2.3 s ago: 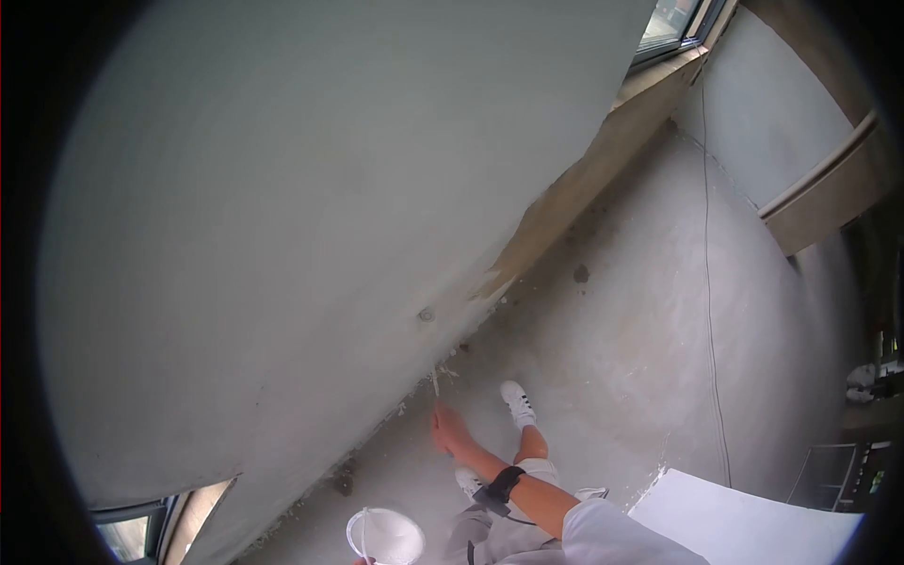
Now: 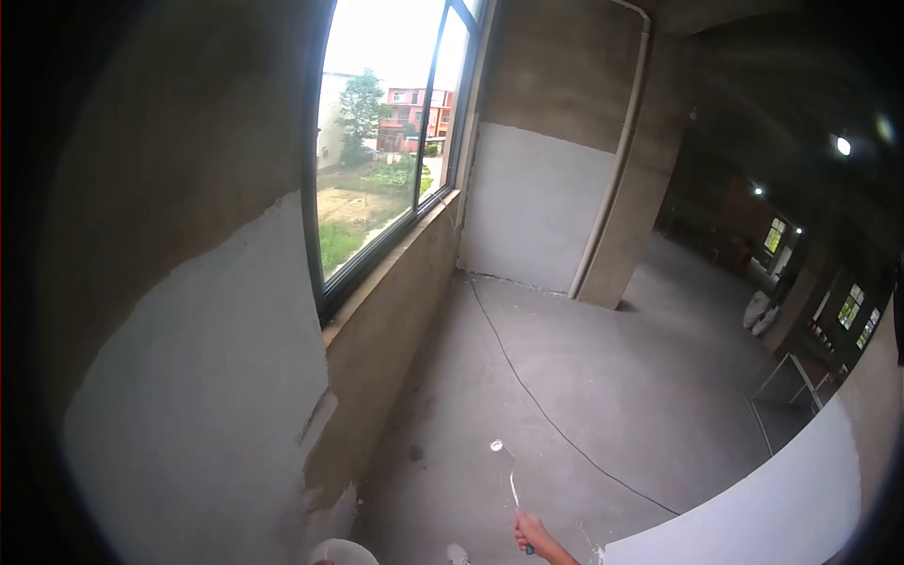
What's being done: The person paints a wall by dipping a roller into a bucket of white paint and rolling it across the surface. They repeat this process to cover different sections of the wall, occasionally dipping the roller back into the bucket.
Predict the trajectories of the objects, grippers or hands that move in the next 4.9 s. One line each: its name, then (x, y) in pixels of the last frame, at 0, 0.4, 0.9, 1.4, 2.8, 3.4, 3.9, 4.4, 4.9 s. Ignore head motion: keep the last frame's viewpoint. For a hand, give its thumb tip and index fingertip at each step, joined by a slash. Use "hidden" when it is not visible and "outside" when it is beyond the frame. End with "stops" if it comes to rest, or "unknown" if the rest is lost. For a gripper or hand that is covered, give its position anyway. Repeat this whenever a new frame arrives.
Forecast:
white paint bucket: hidden (373, 548) (405, 523) (375, 515) (360, 473) (361, 498) (363, 530) (361, 533) (346, 552)
small paint roller with blue handle: hidden (497, 467) (442, 518) (396, 503) (374, 459) (385, 484) (393, 506) (382, 515) (385, 521)

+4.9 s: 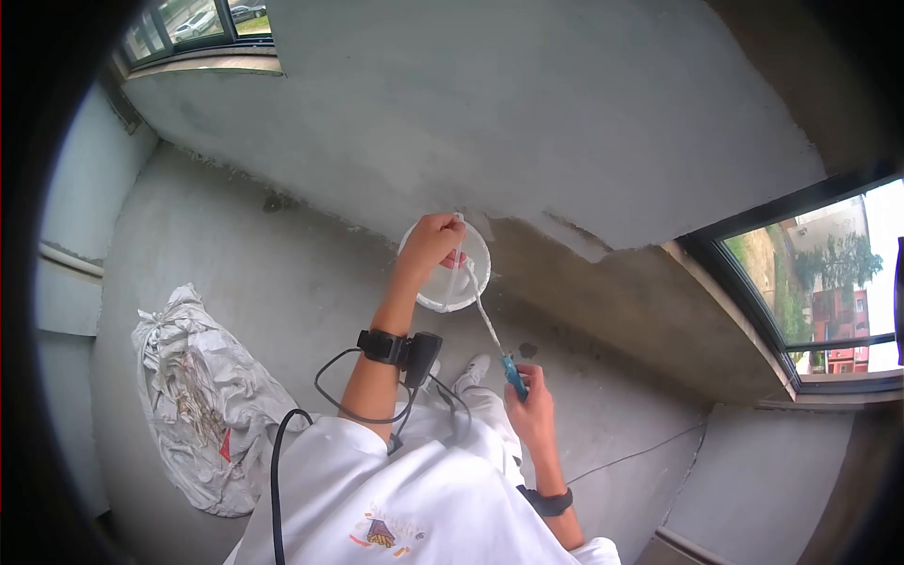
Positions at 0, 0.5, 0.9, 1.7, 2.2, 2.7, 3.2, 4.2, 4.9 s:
white paint bucket: (445, 264) (439, 258) (417, 264) (423, 248) (446, 239) (462, 245) (436, 260) (418, 263) (443, 236)
small paint roller with blue handle: (486, 319) (509, 312) (490, 297) (502, 289) (580, 259) (547, 250) (557, 242) (527, 264) (616, 244)
left hand: (462, 229)/(464, 237) (437, 228)/(440, 236) (424, 223)/(429, 232) (421, 210)/(426, 219) (429, 219)/(433, 226) (436, 233)/(439, 243) (410, 249)/(411, 258) (388, 247)/(388, 259) (415, 211)/(414, 222)
right hand: (512, 382)/(519, 371) (515, 374)/(513, 388) (502, 362)/(507, 375) (501, 350)/(493, 377) (576, 291)/(561, 309) (544, 273)/(534, 287) (554, 266)/(545, 282) (522, 271)/(516, 281) (611, 273)/(595, 291)

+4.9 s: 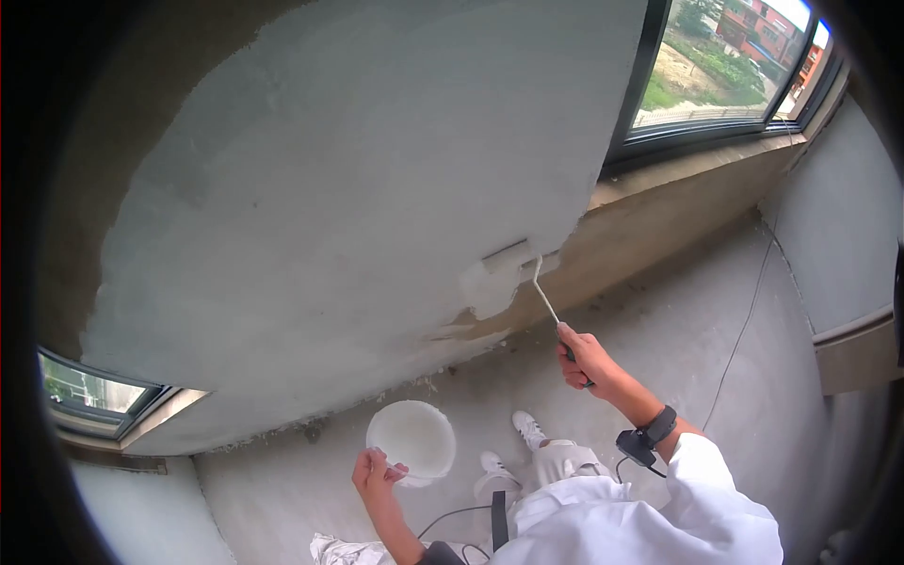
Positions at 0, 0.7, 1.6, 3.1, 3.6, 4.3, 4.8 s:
white paint bucket: (411, 444) (427, 432) (443, 419) (456, 409) (465, 397) (455, 448) (456, 454)
small paint roller with blue handle: (541, 291) (531, 317) (571, 275) (586, 265) (574, 299) (591, 265) (582, 271)
left hand: (375, 452)/(383, 458) (397, 446)/(402, 453) (403, 428)/(406, 433) (418, 413)/(420, 420) (430, 410)/(431, 413) (425, 460)/(431, 464) (424, 461)/(431, 465)
right hand: (562, 324)/(565, 354) (535, 335)/(536, 352) (592, 314)/(599, 345) (607, 303)/(614, 334) (576, 318)/(578, 339) (619, 302)/(625, 332) (604, 305)/(607, 332)

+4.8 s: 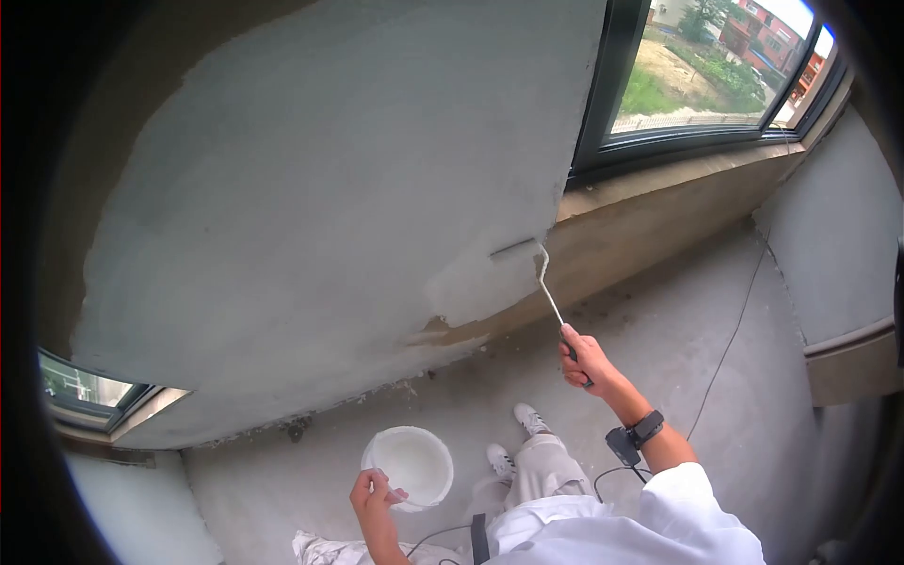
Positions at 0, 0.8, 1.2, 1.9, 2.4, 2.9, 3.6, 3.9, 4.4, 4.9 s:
white paint bucket: (408, 469) (450, 417) (413, 439) (443, 415) (438, 464) (434, 541) (430, 455) (430, 463) (377, 533) (358, 528)
small paint roller with blue handle: (545, 288) (550, 294) (575, 261) (542, 295) (536, 307) (573, 286) (530, 313) (529, 312) (526, 323) (521, 299)
left hand: (376, 474)/(384, 479) (417, 429)/(424, 436) (391, 440)/(402, 446) (417, 431)/(428, 439) (416, 483)/(427, 487) (415, 546)/(428, 547) (421, 481)/(430, 484) (419, 484)/(429, 487) (376, 534)/(387, 534) (349, 525)/(360, 527)
right hand: (567, 325)/(569, 353) (568, 318)/(565, 334) (604, 300)/(606, 327) (560, 316)/(564, 332) (549, 322)/(552, 336) (593, 310)/(596, 332) (536, 320)/(539, 327) (542, 321)/(547, 332) (562, 354)/(569, 360) (545, 343)/(550, 352)

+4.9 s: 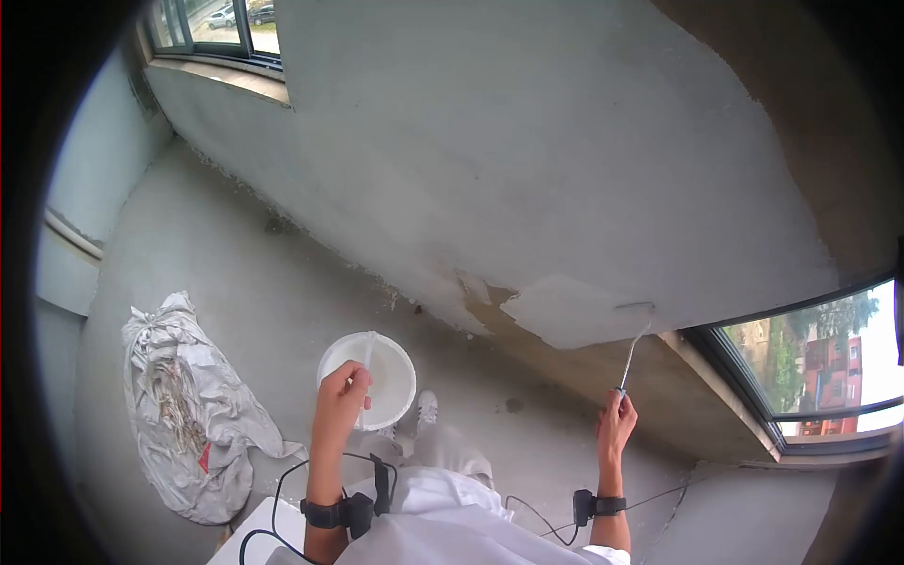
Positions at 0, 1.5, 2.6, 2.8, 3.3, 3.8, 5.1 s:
white paint bucket: (367, 381) (410, 304) (290, 270) (295, 271) (423, 312) (437, 321) (493, 349)
small paint roller with blue handle: (630, 356) (596, 350) (415, 245) (416, 240) (575, 349) (544, 334) (589, 370)
left hand: (363, 373)/(368, 382) (379, 283)/(379, 293) (276, 265)/(277, 276) (277, 262)/(277, 274) (398, 295)/(395, 307) (409, 311)/(406, 320) (464, 338)/(461, 346)
right hand: (617, 391)/(607, 398) (597, 385)/(600, 394) (421, 278)/(431, 282) (427, 272)/(439, 275) (574, 383)/(580, 390) (543, 370)/(549, 374) (585, 398)/(589, 403)

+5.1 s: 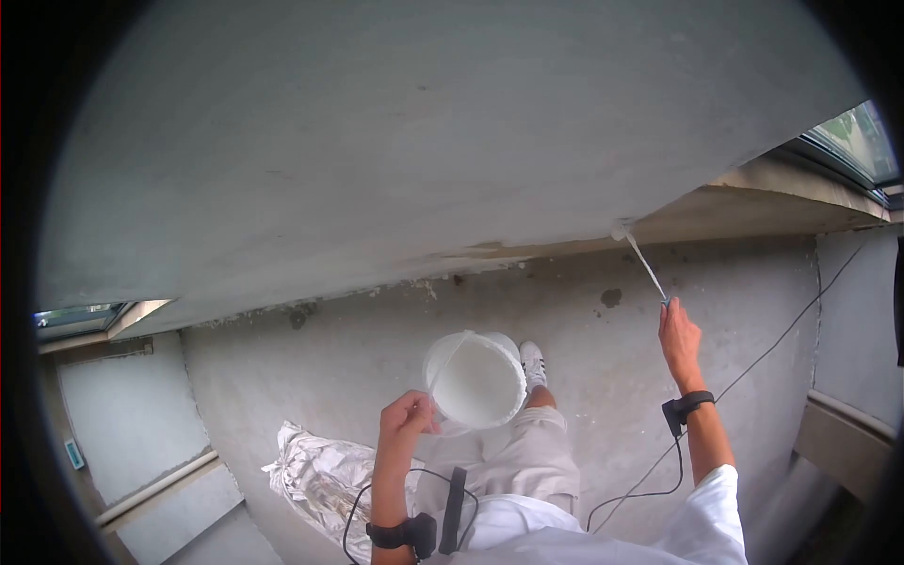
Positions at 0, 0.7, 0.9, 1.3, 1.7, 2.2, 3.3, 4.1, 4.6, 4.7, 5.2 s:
white paint bucket: (475, 381) (318, 419) (302, 431) (406, 406) (517, 386) (411, 418) (311, 398) (300, 397) (307, 404) (308, 407) (309, 424)
small paint roller with blue handle: (646, 264) (378, 294) (384, 290) (554, 269) (628, 282) (545, 277) (474, 275) (444, 284) (425, 287) (429, 289) (412, 296)
left hand: (426, 402)/(431, 411) (300, 438)/(309, 446) (290, 443)/(298, 452) (377, 427)/(382, 434) (478, 410)/(482, 413) (409, 442)/(417, 445) (305, 413)/(312, 418) (292, 419)/(299, 425) (302, 426)/(309, 431) (301, 430)/(309, 435) (307, 443)/(316, 449)
right hand: (661, 307)/(670, 308) (404, 318)/(413, 314) (413, 310)/(424, 305) (583, 305)/(594, 304) (635, 321)/(636, 336) (546, 294)/(544, 307) (491, 290)/(494, 305) (457, 289)/(454, 300) (439, 290)/(438, 299) (439, 292)/(439, 301) (425, 296)/(421, 306)

